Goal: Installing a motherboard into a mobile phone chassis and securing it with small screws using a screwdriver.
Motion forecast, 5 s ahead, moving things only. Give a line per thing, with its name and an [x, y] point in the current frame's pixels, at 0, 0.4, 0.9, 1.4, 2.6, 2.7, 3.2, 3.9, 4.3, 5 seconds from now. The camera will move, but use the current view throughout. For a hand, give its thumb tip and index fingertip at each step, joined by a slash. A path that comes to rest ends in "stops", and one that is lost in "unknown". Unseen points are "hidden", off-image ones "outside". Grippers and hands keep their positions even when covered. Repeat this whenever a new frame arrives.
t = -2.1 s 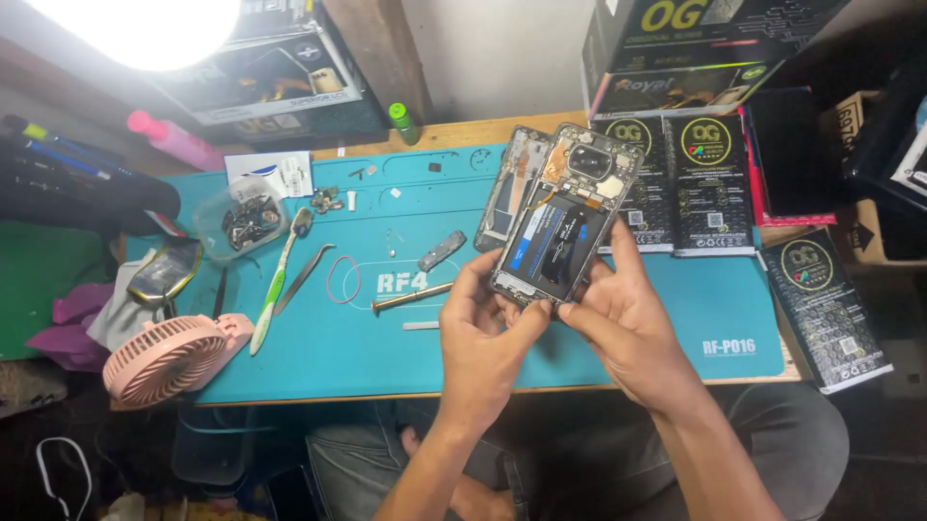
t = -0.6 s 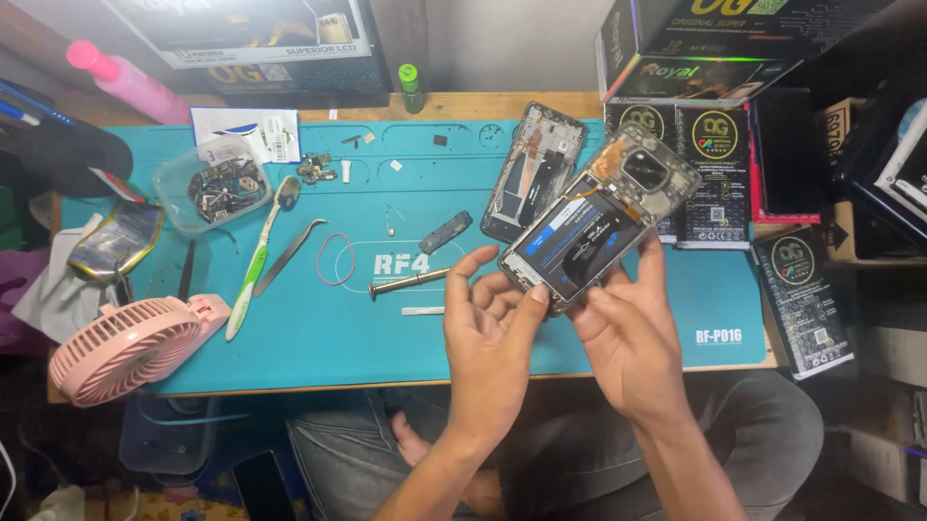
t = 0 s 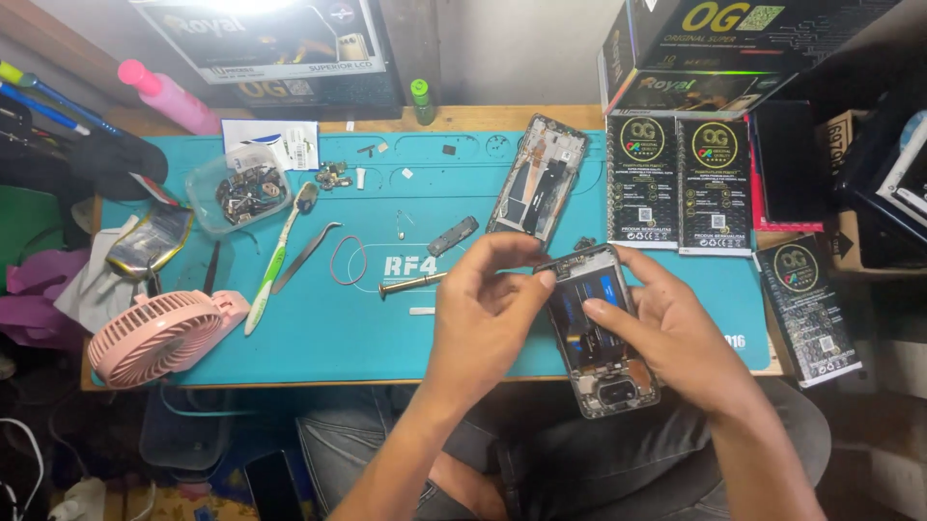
open phone chassis with battery: [601, 333] [584, 327] [583, 333] [580, 334] [584, 338] stops
left hand: [548, 273]/[541, 255] [537, 282]/[538, 271] [544, 292]/[545, 286] [535, 285]/[538, 284] [538, 289]/[536, 281] [540, 295]/[543, 289] [539, 297]/[545, 286] [542, 291]/[539, 273] [540, 293]/[540, 275] [536, 287]/[538, 279]
right hand: [589, 304]/[600, 243] [572, 296]/[571, 249] [569, 273]/[569, 261] [559, 279]/[573, 291] [570, 275]/[583, 292] [568, 273]/[579, 289] [563, 270]/[575, 281] [557, 281]/[573, 291] stops

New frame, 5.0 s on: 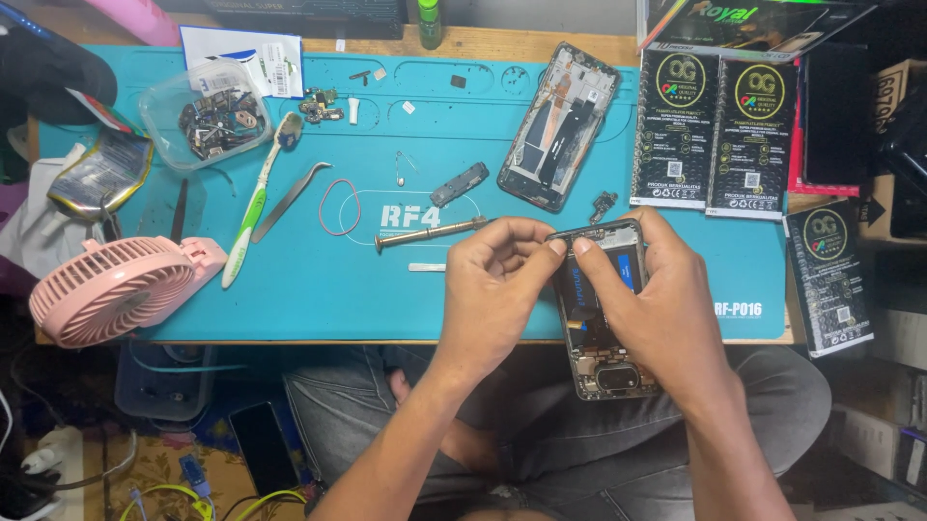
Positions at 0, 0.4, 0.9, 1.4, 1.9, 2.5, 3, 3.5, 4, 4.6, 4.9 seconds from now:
open phone chassis with battery: [604, 310] [603, 310] [605, 307] [620, 240] [647, 195] [633, 193] [636, 191] [629, 195] [629, 200] [628, 195] [618, 200]
left hand: [556, 246]/[558, 237] [551, 250]/[557, 242] [555, 253]/[558, 241] [515, 232]/[520, 234] [585, 283]/[593, 268] [583, 282]/[590, 277] [587, 288]/[569, 255] stops
right hand: [579, 240]/[593, 249] [579, 247]/[594, 254] [574, 243]/[591, 250] [829, 182]/[647, 177] [747, 177]/[664, 128] [632, 250]/[674, 144] [610, 266]/[677, 141] [604, 280]/[677, 142] [604, 280]/[671, 146] [604, 279]/[657, 143] [594, 282]/[664, 149]

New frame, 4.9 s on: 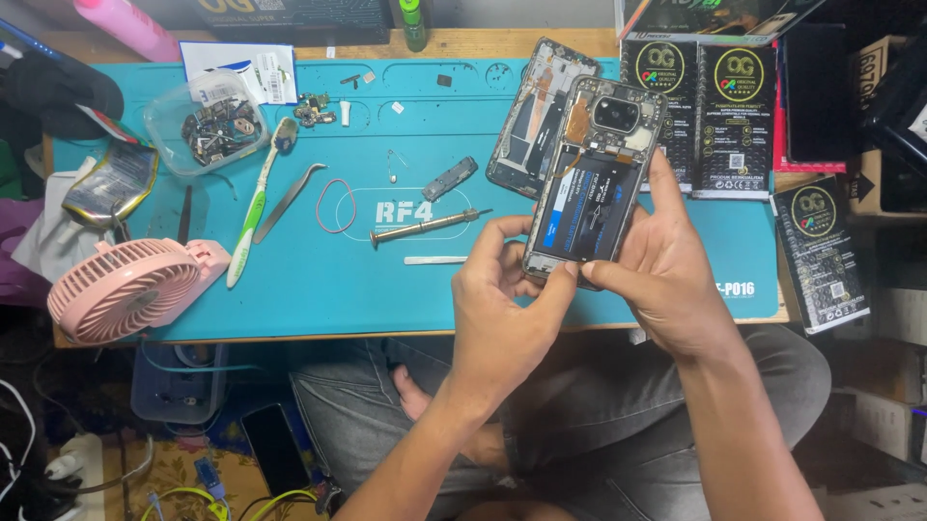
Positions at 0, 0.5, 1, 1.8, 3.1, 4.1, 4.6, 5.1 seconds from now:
open phone chassis with battery: [597, 184] [580, 185] [578, 187] [617, 211] [672, 243] [588, 269] [621, 217] [605, 214]
black speaker cover module: [449, 178] [449, 178] [449, 178] [449, 178] [453, 160] [478, 271] [481, 252] [583, 294]
left hand: [568, 262]/[551, 235] [566, 267]/[542, 241] [572, 265]/[535, 234] [591, 291]/[555, 252] [436, 178]/[432, 182] [463, 289]/[453, 274] [482, 280]/[461, 252] [552, 295]/[551, 276]
right hand: [579, 264]/[640, 134] [566, 263]/[633, 141] [611, 250]/[615, 143] [652, 243]/[656, 167] [707, 267]/[730, 204] [615, 267]/[621, 211] [642, 279]/[670, 196] [612, 316]/[658, 176]

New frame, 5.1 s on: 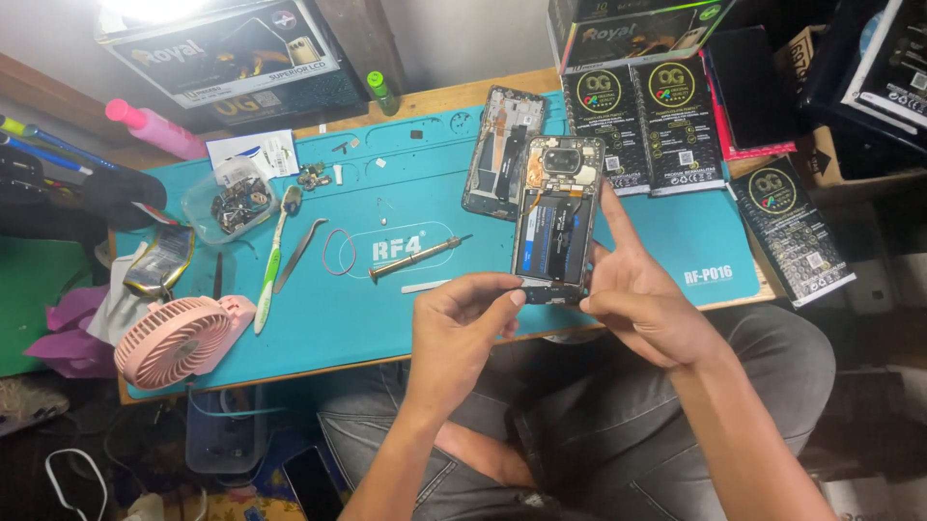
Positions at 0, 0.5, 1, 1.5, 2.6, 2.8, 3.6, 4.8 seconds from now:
open phone chassis with battery: [558, 220] [557, 220] [552, 215] [547, 214] [655, 232] [677, 244] [514, 270] [578, 193]
black speaker cover module: [550, 292] [553, 292] [542, 289] [540, 291] [625, 294] [646, 306] [507, 323] [565, 252]
metal precision screwdriver: [419, 256] [419, 256] [419, 256] [419, 256] [475, 251] [494, 260] [425, 294] [528, 248]
left hand: [522, 297]/[520, 281] [520, 289]/[522, 274] [510, 285]/[516, 282] [510, 282]/[515, 284] [465, 253]/[472, 256] [487, 261]/[491, 264] [404, 311]/[423, 303] [534, 261]/[542, 260]
right hand: [583, 310]/[601, 181] [571, 306]/[598, 185] [563, 293]/[596, 170] [555, 295]/[591, 167] [677, 269]/[697, 187] [704, 288]/[730, 211] [508, 274]/[585, 199] [586, 209]/[576, 205]

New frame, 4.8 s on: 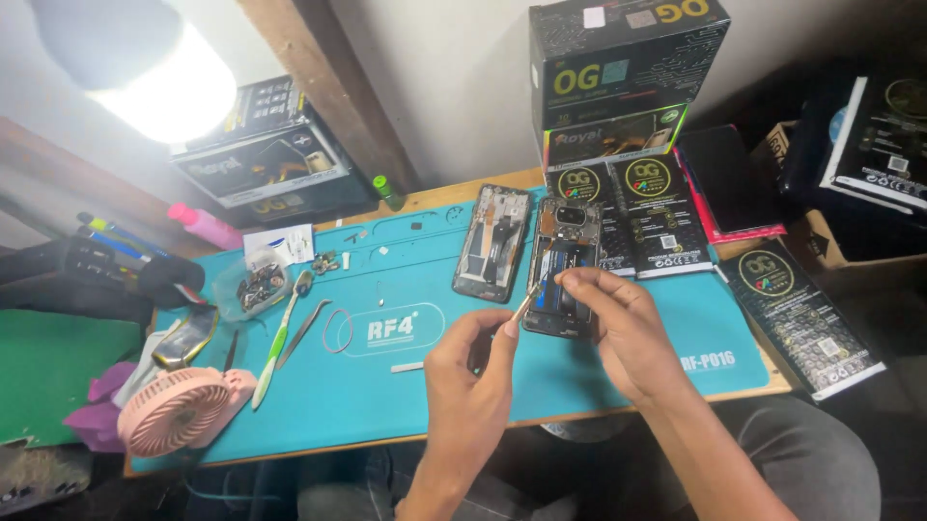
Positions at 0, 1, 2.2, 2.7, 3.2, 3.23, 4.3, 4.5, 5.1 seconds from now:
open phone chassis with battery: [562, 269] [592, 265] [589, 253] [591, 254] [592, 254] [592, 254] [572, 277] stops
black speaker cover module: [556, 326] [585, 323] [573, 311] [575, 313] [573, 311] [573, 311] [567, 336] stops
metal precision screwdriver: [514, 317] [536, 330] [538, 334] [542, 333] [542, 331] [543, 331] [540, 323] [541, 324] [540, 332]
left hand: [511, 323]/[522, 325] [543, 333]/[545, 321] [537, 344]/[550, 318] [556, 340]/[539, 297] [552, 341]/[535, 295] [549, 336]/[535, 312] [552, 319]/[552, 308] stops
right hand: [570, 283]/[561, 280] [599, 278]/[595, 232] [595, 286]/[620, 232] [599, 285]/[623, 227] [600, 286]/[622, 229] [600, 286]/[623, 228] [567, 305]/[560, 309] [566, 310]/[563, 313] [575, 300]/[568, 295]

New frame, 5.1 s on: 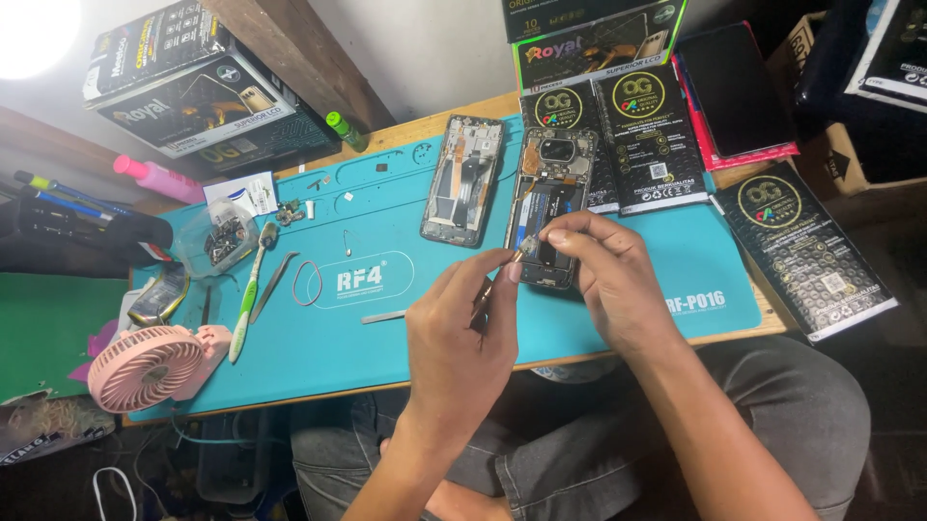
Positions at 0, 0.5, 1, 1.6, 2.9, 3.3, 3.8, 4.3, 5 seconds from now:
open phone chassis with battery: [550, 210] [551, 209] [565, 190] [556, 191] [575, 174] [555, 205] [556, 201] [550, 207] [549, 208]
black speaker cover module: [543, 276] [547, 276] [546, 260] [541, 260] [549, 246] [543, 272] stops
metal precision screwdriver: [501, 278] [504, 284] [518, 312] [526, 301] [538, 286] [500, 269] [499, 268] [495, 278] [499, 280]
left hand: [512, 269]/[517, 255] [517, 274]/[523, 265] [526, 310]/[534, 302] [526, 298]/[522, 310] [539, 281]/[530, 296] [514, 261]/[513, 252] [515, 265]/[512, 251] [512, 268]/[513, 258] [516, 268]/[518, 259]
right hand: [557, 236]/[551, 229] [560, 233]/[555, 230] [578, 223]/[602, 161] [568, 234]/[586, 162] [585, 215]/[613, 143] [558, 241]/[551, 223] [544, 243]/[544, 244] [550, 236]/[537, 233] [553, 228]/[543, 227]

